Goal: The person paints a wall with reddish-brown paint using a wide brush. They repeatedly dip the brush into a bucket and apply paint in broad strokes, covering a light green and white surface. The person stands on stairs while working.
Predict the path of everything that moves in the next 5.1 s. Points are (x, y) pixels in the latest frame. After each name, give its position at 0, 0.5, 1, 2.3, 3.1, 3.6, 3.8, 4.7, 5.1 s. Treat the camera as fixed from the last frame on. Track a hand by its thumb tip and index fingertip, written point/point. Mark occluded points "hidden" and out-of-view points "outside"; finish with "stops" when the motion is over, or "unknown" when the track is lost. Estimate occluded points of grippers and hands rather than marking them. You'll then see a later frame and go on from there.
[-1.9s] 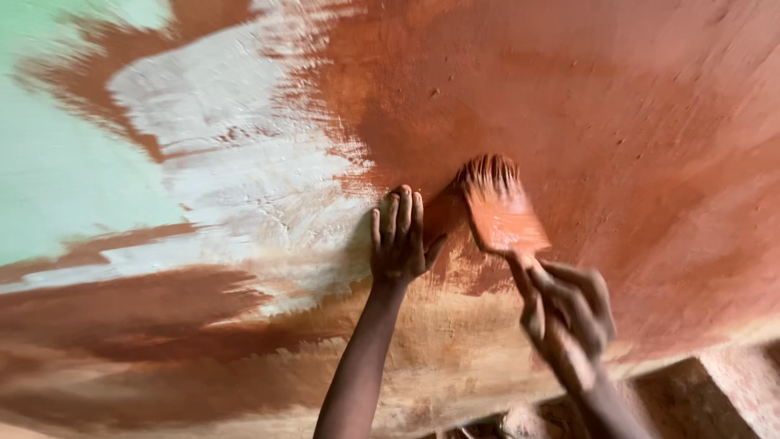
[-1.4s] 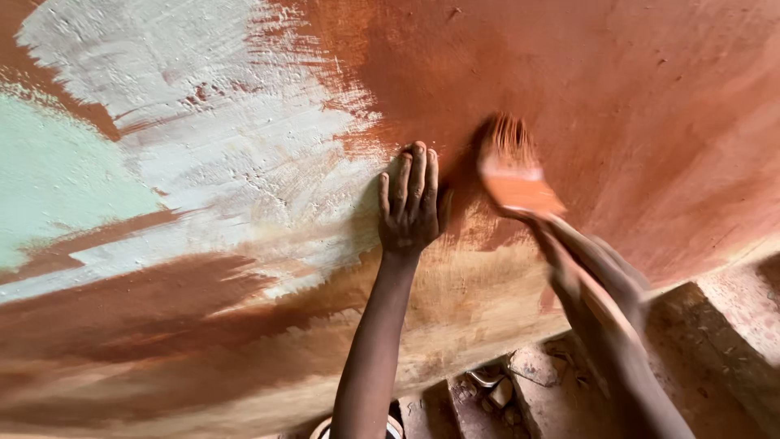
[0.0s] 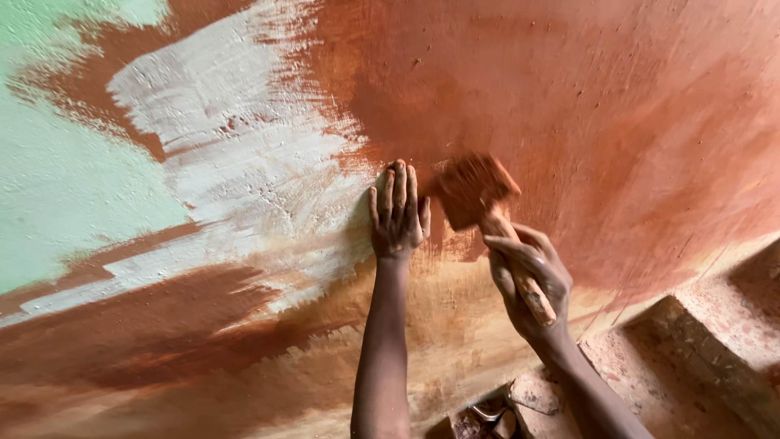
wide paintbrush: (483, 204) (506, 239) (521, 179) (508, 119) (473, 200) (478, 209) (476, 214) (479, 195) (478, 136)
left hand: (427, 197)/(411, 169) (426, 213)/(394, 169) (426, 219)/(411, 165) (398, 218)/(407, 161) (379, 214)/(404, 163) (405, 241)/(402, 169) (407, 239)/(406, 169) (403, 223)/(409, 164) (386, 209)/(405, 164)
right hand: (499, 267)/(500, 250) (517, 276)/(529, 251) (529, 243)/(533, 226) (524, 193)/(504, 164) (506, 243)/(475, 226) (534, 249)/(489, 236) (524, 260)/(490, 249) (520, 229)/(505, 224) (514, 182)/(493, 177)

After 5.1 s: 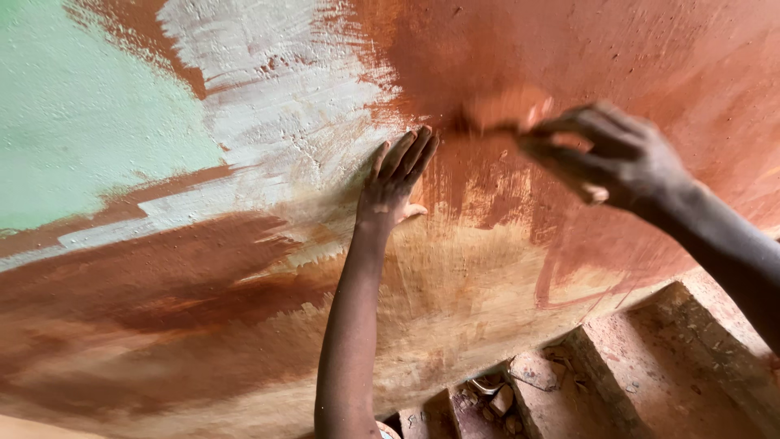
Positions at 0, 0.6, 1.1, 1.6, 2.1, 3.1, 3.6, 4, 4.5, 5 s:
wide paintbrush: (512, 112) (508, 221) (499, 182) (508, 86) (516, 181) (564, 55) (522, 236) (500, 153) (524, 45) (497, 84)
left hand: (403, 186)/(428, 140) (423, 222)/(423, 142) (420, 209)/(424, 132) (419, 215)/(420, 135) (405, 187)/(425, 126) (411, 201)/(430, 148) (379, 189)/(427, 138) (395, 202)/(420, 139) (378, 193)/(419, 140) (366, 212)/(390, 158)
right hand: (543, 162)/(525, 155) (530, 243)/(506, 231) (533, 224)/(504, 212) (547, 146)/(520, 139) (544, 205)/(510, 182) (580, 143)/(549, 122) (538, 242)/(521, 238) (574, 185)/(546, 176) (583, 127)/(530, 120) (533, 134)/(482, 142)

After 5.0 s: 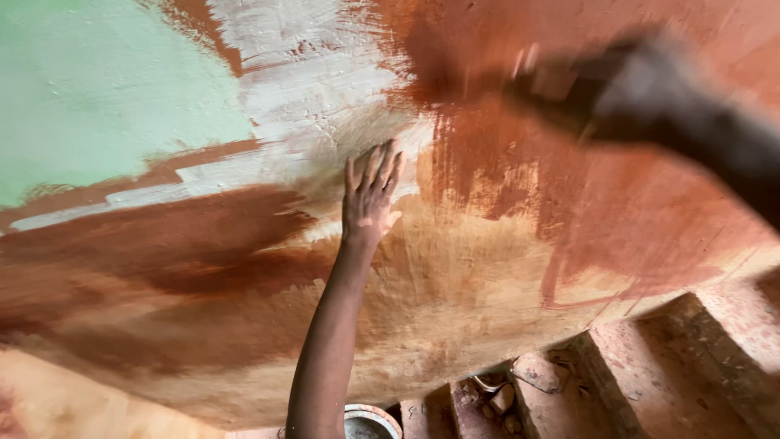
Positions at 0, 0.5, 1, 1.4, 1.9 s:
wide paintbrush: (506, 78) (491, 190) (502, 172) (560, 84) (509, 178)
left hand: (375, 203)/(401, 150) (394, 194)/(375, 144) (433, 188)/(419, 118) (429, 184)/(413, 121) (549, 236)/(515, 201)
right hand: (539, 130)/(488, 135) (516, 182)/(473, 179) (532, 204)/(502, 190) (583, 158)/(541, 146) (528, 231)/(511, 213)

